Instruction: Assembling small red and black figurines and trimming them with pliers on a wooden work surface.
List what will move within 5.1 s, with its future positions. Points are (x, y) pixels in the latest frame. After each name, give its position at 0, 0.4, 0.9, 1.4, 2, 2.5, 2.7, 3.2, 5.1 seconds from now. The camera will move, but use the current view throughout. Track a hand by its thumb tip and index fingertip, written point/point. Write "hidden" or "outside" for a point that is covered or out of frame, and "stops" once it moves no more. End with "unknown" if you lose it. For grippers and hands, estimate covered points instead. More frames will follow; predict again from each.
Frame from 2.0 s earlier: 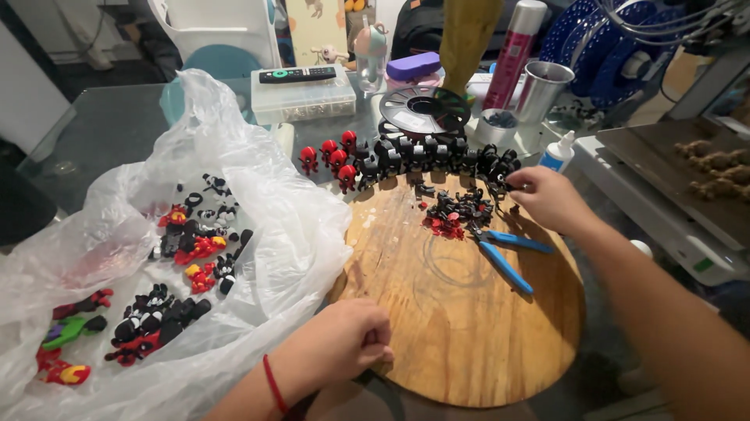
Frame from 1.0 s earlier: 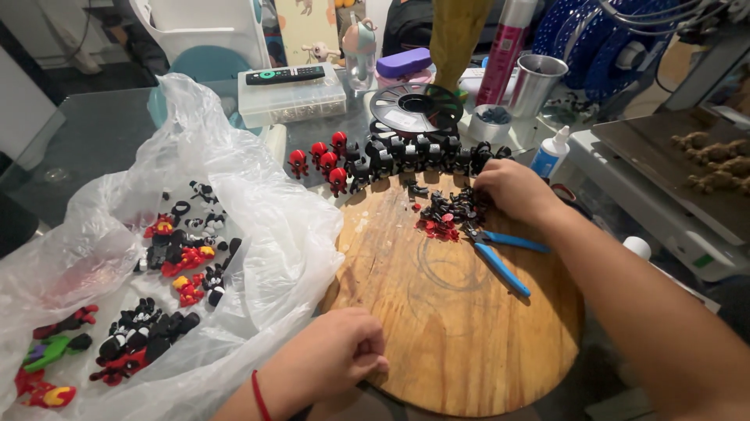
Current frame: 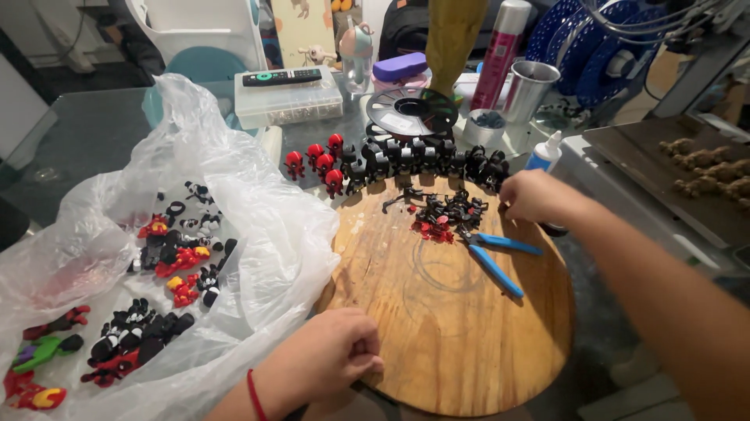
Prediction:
blue-handled cutting pliers: (491, 253) (491, 253) (509, 270) (504, 210) (501, 208) (467, 218) (463, 206) (431, 209) (492, 267)
left hand: (381, 367)/(368, 360) (381, 367)/(367, 359) (382, 367)/(367, 358) (383, 368)/(368, 359) (382, 365)/(369, 356) (381, 364)/(370, 354) (382, 364)/(371, 356) (382, 361)/(371, 353) (72, 316)/(75, 305)
right hand: (508, 210)/(503, 202) (482, 245)/(493, 218) (521, 296)/(514, 280) (516, 212)/(477, 215) (512, 204)/(474, 216) (477, 216)/(447, 226) (471, 206)/(446, 215) (433, 203)/(425, 203) unknown

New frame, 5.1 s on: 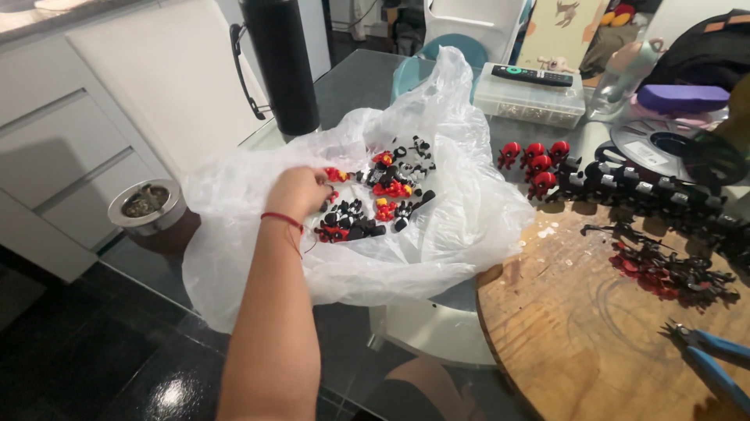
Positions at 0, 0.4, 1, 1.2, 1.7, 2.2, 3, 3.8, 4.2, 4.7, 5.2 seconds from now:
blue-handled cutting pliers: (710, 357) (710, 357) (710, 357) (710, 357) (710, 357) (701, 361) (711, 340) (704, 345) (698, 348) (725, 312) (741, 308)
red and black figurine: hidden hidden (564, 249) (670, 272) (680, 291) (660, 263) (670, 270) (684, 271) (673, 276) (643, 259) (660, 272)
left hand: (328, 192)/(330, 187) (332, 194)/(335, 187) (558, 222)/(555, 230) (653, 239)/(653, 251) (667, 299)/(667, 289) (640, 269)/(648, 259) (658, 272)/(671, 262) (676, 283)/(683, 261) (670, 276)/(677, 269) (640, 249)/(649, 259) (674, 298)/(669, 267)

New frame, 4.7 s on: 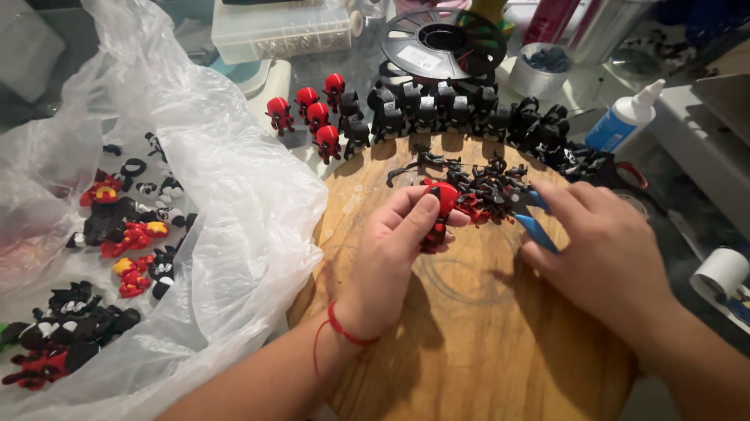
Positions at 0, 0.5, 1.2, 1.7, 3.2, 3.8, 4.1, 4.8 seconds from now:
blue-handled cutting pliers: (531, 215) (540, 221) (547, 257) (539, 265) (564, 256) (535, 217) (538, 217) (530, 242)
red and black figurine: (438, 214) (459, 223) (470, 248) (474, 254) (462, 243) (458, 224) (467, 231) (463, 233)
left hand: (432, 201)/(448, 202) (482, 245)/(466, 208) (479, 256)/(485, 216) (480, 262)/(491, 224) (465, 243)/(466, 205) (462, 228)/(454, 199) (476, 244)/(463, 204) (475, 245)/(470, 223)
right hand: (528, 244)/(535, 187) (525, 253)/(528, 185) (549, 290)/(516, 226) (543, 299)/(509, 245) (579, 278)/(525, 242) (529, 228)/(528, 189) (521, 242)/(527, 194) (520, 272)/(515, 214)

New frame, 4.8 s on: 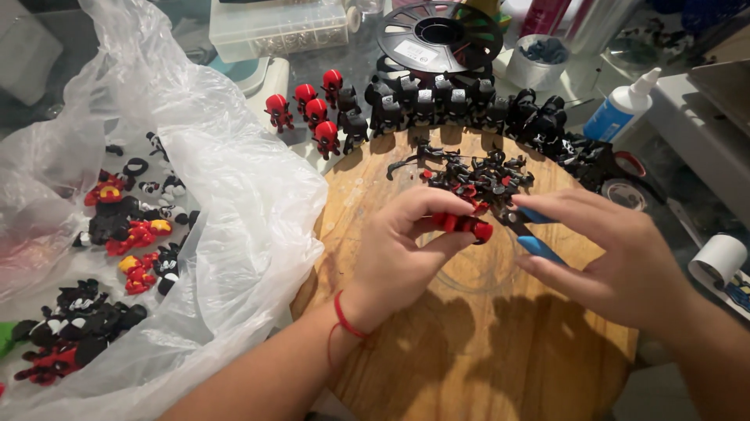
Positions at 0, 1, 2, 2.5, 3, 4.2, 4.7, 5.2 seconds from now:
blue-handled cutting pliers: (529, 232) (533, 253) (534, 266) (525, 255) (537, 268) (529, 199) (534, 241) (535, 254)
red and black figurine: (462, 225) (463, 248) (477, 258) (470, 241) (479, 246) (450, 218) (460, 227) (470, 237)
left hand: (475, 236)/(469, 214) (442, 254)/(485, 210) (486, 264)/(502, 220) (490, 258)/(484, 227) (488, 260)/(482, 234) (472, 227)/(455, 206) (455, 237)/(470, 213) (453, 243)/(488, 225)
right hand: (519, 262)/(514, 204) (529, 263)/(514, 223) (536, 292)/(512, 241) (515, 279)/(502, 232) (532, 287)/(500, 246) (520, 210)/(525, 165) (514, 255)/(516, 208) (520, 268)/(515, 221)

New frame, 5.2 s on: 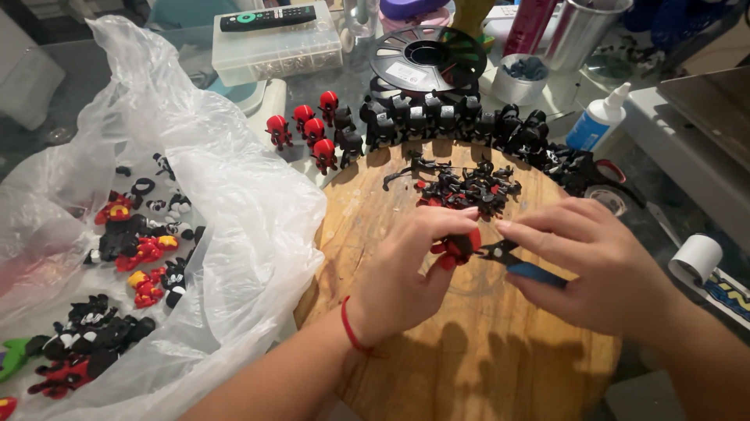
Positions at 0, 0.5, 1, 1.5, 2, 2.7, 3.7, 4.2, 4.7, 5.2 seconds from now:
blue-handled cutting pliers: (519, 261) (517, 264) (515, 267) (520, 255) (523, 210) (511, 265) (544, 229) (546, 235) (559, 233) (524, 256)
red and black figurine: (457, 246) (456, 254) (461, 254) (460, 247) (456, 243) (458, 252) (459, 247) (441, 242) (443, 238) (451, 250)
left hand: (442, 253)/(473, 235) (446, 251)/(475, 235) (448, 255)/(480, 240) (481, 257)/(477, 244) (462, 252)/(461, 223) (453, 261)/(464, 217) (469, 251)/(460, 231) (459, 246)/(455, 233) (473, 253)/(463, 232) (467, 261)/(469, 241)
right hand: (507, 275)/(499, 230) (507, 278)/(497, 235) (511, 286)/(493, 244) (517, 279)/(493, 241) (510, 221)/(513, 183) (497, 287)/(492, 233) (538, 209)/(513, 200) (518, 243)/(514, 217) (528, 237)/(527, 172) (514, 294)/(524, 241)

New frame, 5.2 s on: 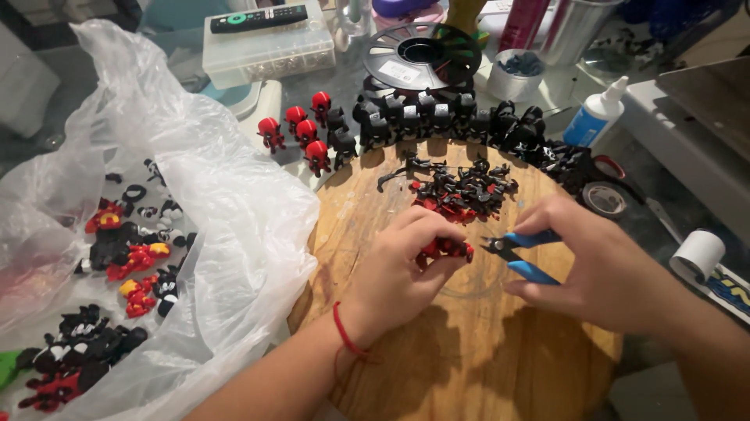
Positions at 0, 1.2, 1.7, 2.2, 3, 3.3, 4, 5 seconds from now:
blue-handled cutting pliers: (519, 254) (523, 277) (518, 269) (520, 276) (517, 280) (514, 280) (499, 269) (497, 270)
red and black figurine: (445, 249) (468, 275) (455, 262) (466, 265) (471, 270) (466, 270) hidden (456, 266)
left hand: (461, 260)/(463, 240) (477, 277)/(470, 266) (473, 271)/(465, 255) (460, 255)/(465, 250) (458, 261)/(467, 262) (467, 267)/(464, 266) (443, 260)/(442, 268) (452, 258)/(437, 267)
right hand: (510, 292)/(519, 239) (511, 304)/(521, 277) (518, 303)/(514, 255) (511, 307)/(518, 279) (507, 312)/(510, 283) (503, 309)/(509, 281) (487, 291)/(510, 283) (491, 299)/(495, 253)

